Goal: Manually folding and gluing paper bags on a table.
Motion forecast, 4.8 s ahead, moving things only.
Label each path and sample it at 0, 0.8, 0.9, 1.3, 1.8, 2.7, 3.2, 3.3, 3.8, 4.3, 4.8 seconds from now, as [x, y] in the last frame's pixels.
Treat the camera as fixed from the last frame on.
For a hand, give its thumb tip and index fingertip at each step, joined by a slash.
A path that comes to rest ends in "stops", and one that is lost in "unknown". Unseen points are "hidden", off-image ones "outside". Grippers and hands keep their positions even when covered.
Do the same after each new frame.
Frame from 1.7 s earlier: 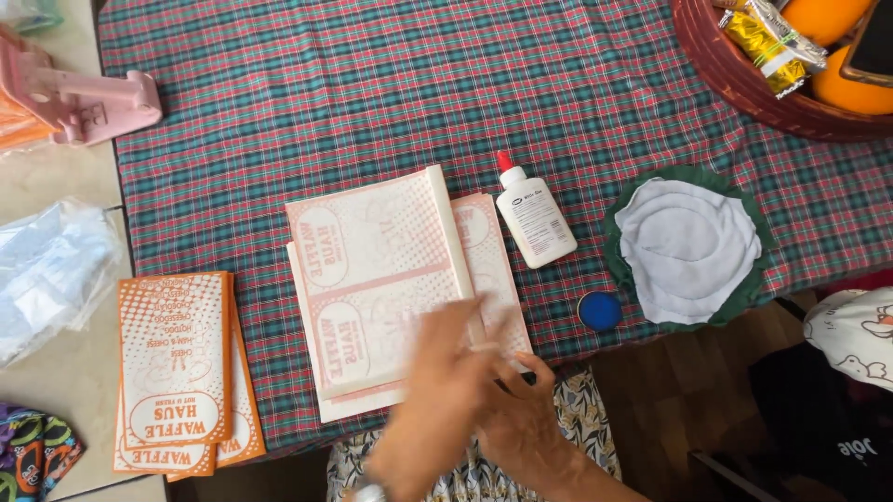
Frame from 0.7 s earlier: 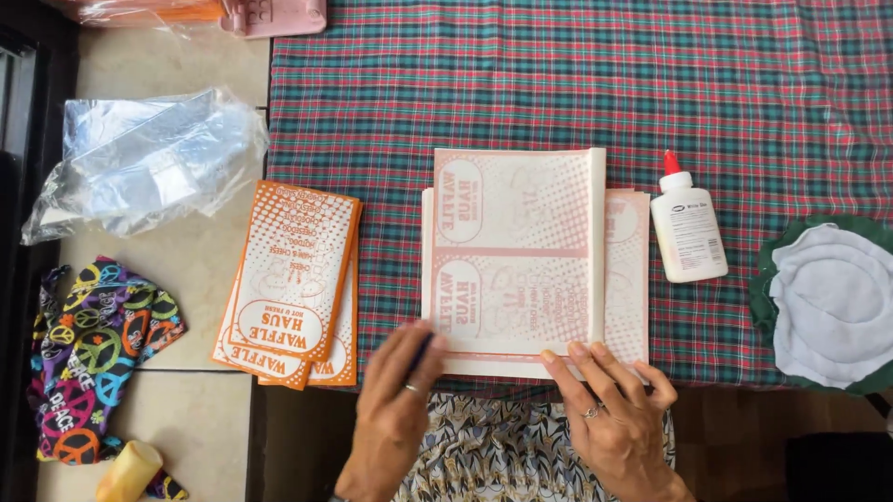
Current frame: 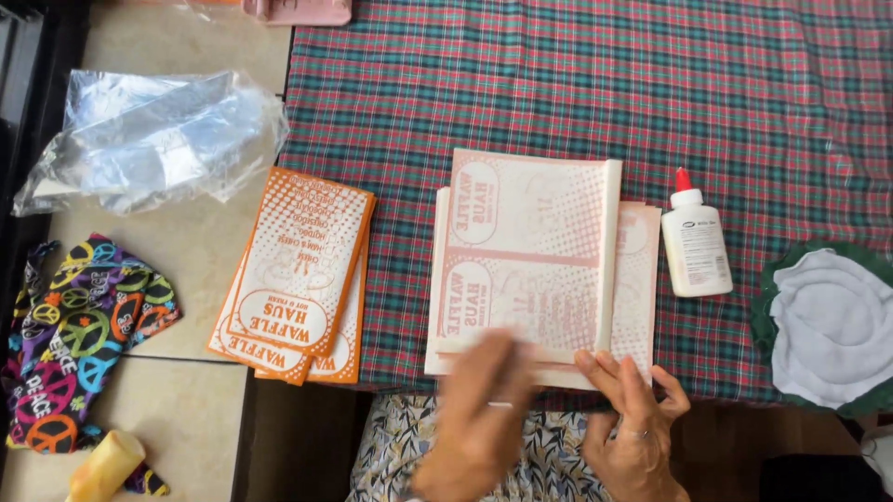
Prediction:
small jar with blue lid: [502, 371] [490, 362] [433, 363] [576, 360] [623, 374] [611, 350] [645, 211] [646, 208] [653, 195] stops
Waffle Haus paper bag with folded edges: [527, 258] [530, 259] [527, 260] [531, 258] [531, 258] [525, 274] [514, 279] [498, 289] [487, 353] [515, 404] [517, 407]
left hand: [526, 391]/[528, 363] [489, 369]/[510, 342] [446, 365]/[453, 343] [569, 397]/[577, 362] [550, 399]/[526, 356] [564, 418]/[574, 401] [561, 412]/[572, 405] [554, 424]/[562, 419] [543, 405]/[548, 399] [547, 373]/[544, 338] [526, 369]/[513, 358]
right hand: [620, 402]/[623, 361] [629, 393]/[607, 359] [624, 394]/[603, 361] [582, 406]/[576, 364] [603, 380]/[623, 373] [580, 352]/[605, 350] [613, 215]/[646, 211] [611, 220]/[638, 210] [577, 356]/[569, 331] [564, 394]/[556, 367] [582, 438]/[580, 413]

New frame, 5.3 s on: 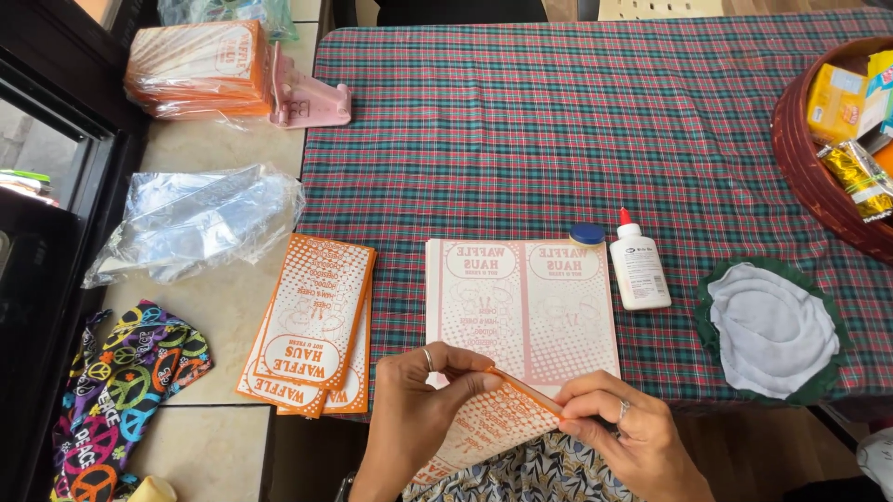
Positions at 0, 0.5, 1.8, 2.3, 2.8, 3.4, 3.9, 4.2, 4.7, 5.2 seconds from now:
small jar with blue lid: [587, 236] [587, 236] [587, 236] [587, 236] [588, 229] [575, 350] [622, 354] [563, 356] [551, 243] [571, 366]
Waffle Haus paper bag with folded edges: [488, 418] [496, 417] [521, 302] [519, 306] [522, 308] [516, 301] [523, 303] [516, 304] stops
left hand: [502, 380]/[489, 369] [505, 383]/[493, 379] [500, 377]/[500, 362] [493, 359]/[507, 342] [491, 366]/[505, 339] [493, 356]/[502, 332] [497, 360]/[508, 336] [483, 364]/[528, 356] [481, 368]/[528, 355] [489, 365]/[495, 320]
right hand: [563, 425]/[566, 418] [561, 439]/[562, 415] [565, 374]/[552, 362] [563, 378]/[551, 368] [575, 246]/[590, 236] [563, 370]/[562, 344] [606, 364]/[616, 340] [549, 367]/[555, 343] [537, 254]/[544, 232] [555, 373]/[561, 354]

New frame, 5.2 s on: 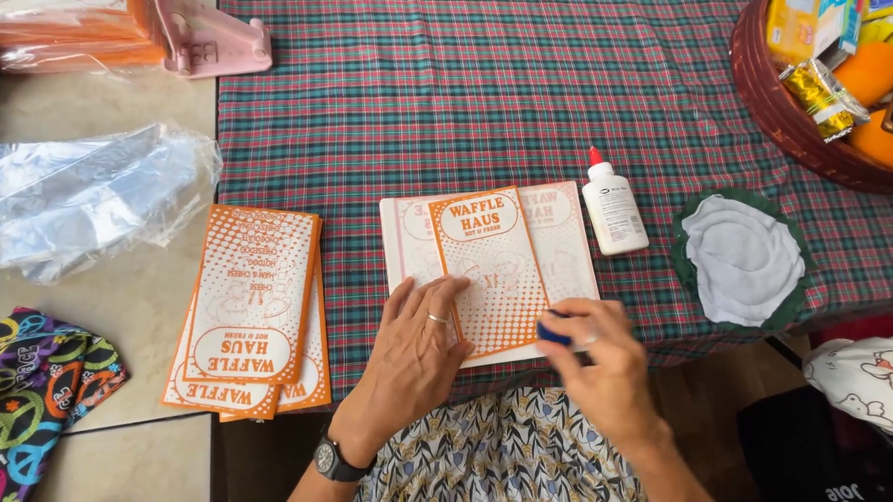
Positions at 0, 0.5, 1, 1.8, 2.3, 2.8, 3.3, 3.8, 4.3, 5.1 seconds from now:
small jar with blue lid: [555, 330] [569, 333] [519, 226] [680, 312] [692, 301] stops
Waffle Haus paper bag with folded edges: [490, 273] [490, 276] [496, 272] [496, 308] [276, 308] [263, 302] [272, 297] stops
left hand: [466, 340]/[468, 290] [467, 339]/[474, 298] [477, 341]/[483, 332] [488, 387]/[505, 358] [229, 263]/[214, 256] [330, 304]/[233, 268] [452, 391]/[391, 304] [434, 378]/[408, 315] [443, 373]/[416, 338] [440, 366]/[414, 332]
right hand: [538, 340]/[543, 318] [552, 343]/[559, 318] [501, 237]/[510, 216] [670, 318]/[678, 300] [680, 309]/[684, 284] [580, 358]/[595, 305] [581, 355]/[590, 311] [586, 354]/[597, 312] [588, 346]/[603, 317] [587, 339]/[603, 317]

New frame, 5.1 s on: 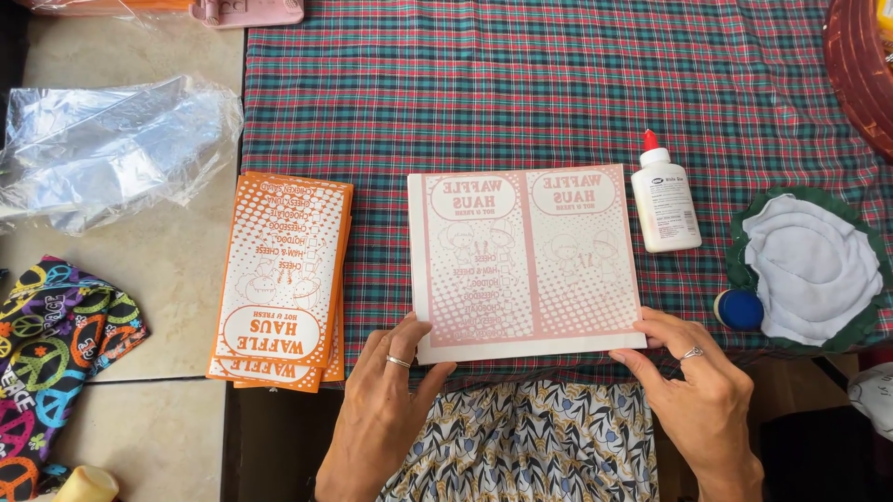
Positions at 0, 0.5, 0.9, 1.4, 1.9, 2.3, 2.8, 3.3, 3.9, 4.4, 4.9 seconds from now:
left hand: [452, 363]/[427, 326] [452, 365]/[435, 342] [451, 362]/[434, 344] [449, 361]/[433, 341] [443, 357]/[435, 341] [447, 361]/[430, 342] [451, 367]/[429, 345] [449, 358]/[429, 343] [449, 366]/[429, 343] [443, 357]/[428, 342] [433, 348]/[426, 341]
right hand: [615, 349]/[637, 327] [616, 355]/[634, 327] [618, 353]/[633, 328] [618, 352]/[633, 326] [617, 358]/[631, 329] [539, 362]/[545, 337] [541, 353]/[542, 334] [533, 356]/[543, 334] [533, 357]/[539, 334] [529, 364]/[541, 334] [533, 340]/[542, 330]

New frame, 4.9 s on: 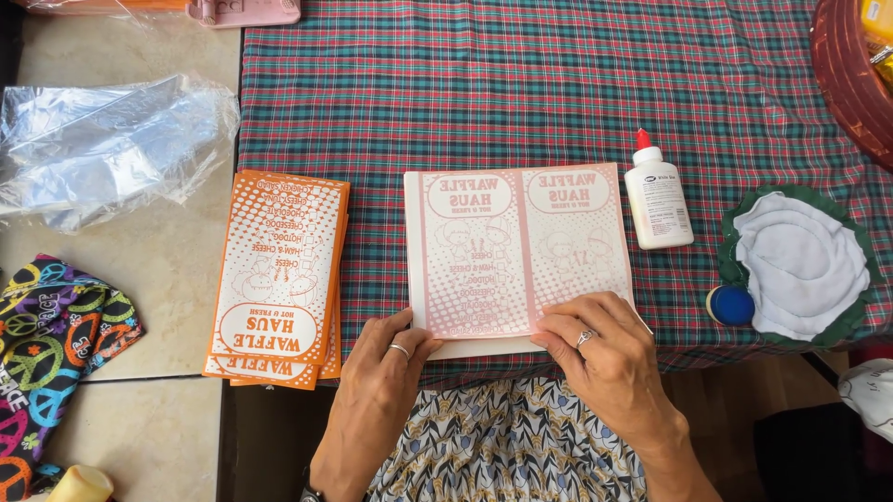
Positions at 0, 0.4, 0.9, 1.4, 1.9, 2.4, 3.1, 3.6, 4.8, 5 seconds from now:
thin bunch of flat printed sheets: [520, 255] [520, 254] [523, 257] [523, 255] [522, 256] [523, 255] [519, 254] [522, 252] [561, 263] [555, 271]
left hand: [432, 340]/[425, 334] [436, 344]/[425, 328] [441, 357]/[424, 332] [445, 360]/[425, 326] [441, 358]/[421, 321] [432, 348]/[423, 325] [442, 352]/[422, 327] [430, 343]/[424, 324] [452, 290]/[459, 278] [484, 304]/[474, 283]
right hand: [530, 331]/[539, 322] [534, 335]/[541, 321] [537, 341]/[541, 322] [541, 339]/[541, 321] [535, 345]/[539, 321] [533, 347]/[537, 322] [530, 339]/[539, 324] [533, 337]/[537, 327] [666, 270]/[703, 220] [663, 290]/[688, 266]

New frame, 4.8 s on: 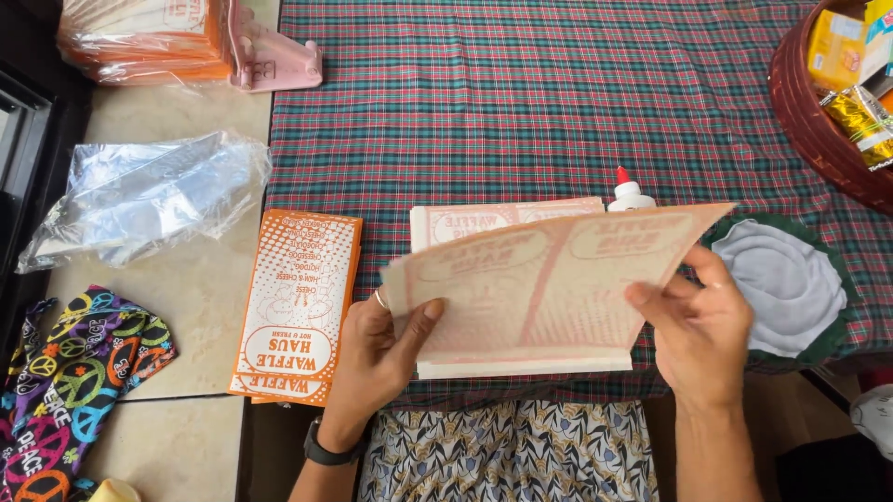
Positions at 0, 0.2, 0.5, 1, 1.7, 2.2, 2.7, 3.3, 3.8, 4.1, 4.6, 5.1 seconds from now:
thin bunch of flat printed sheets: [537, 286] [532, 292] [535, 290] [530, 296] [563, 282] [540, 278] [527, 302] [527, 299] [528, 296] [526, 295] [525, 291] [524, 299]
left hand: [439, 309]/[446, 299] [467, 321]/[460, 304] [479, 318]/[482, 296] [479, 295]/[474, 284] [486, 295]/[437, 255] [471, 310]/[455, 297] [479, 312]/[474, 298] [480, 315]/[470, 300] [481, 313]/[470, 303] [483, 310]/[471, 299] [480, 304]/[473, 293] [472, 294]/[466, 286]
right hand: [634, 291]/[664, 246] [631, 309]/[653, 286] [620, 310]/[637, 288] [613, 323]/[631, 305] [665, 341]/[675, 310] [607, 324]/[623, 291] [588, 309]/[599, 287] [581, 316]/[595, 288] [581, 312]/[604, 282] [578, 312]/[602, 281] [578, 308]/[600, 285] [598, 321]/[601, 303]

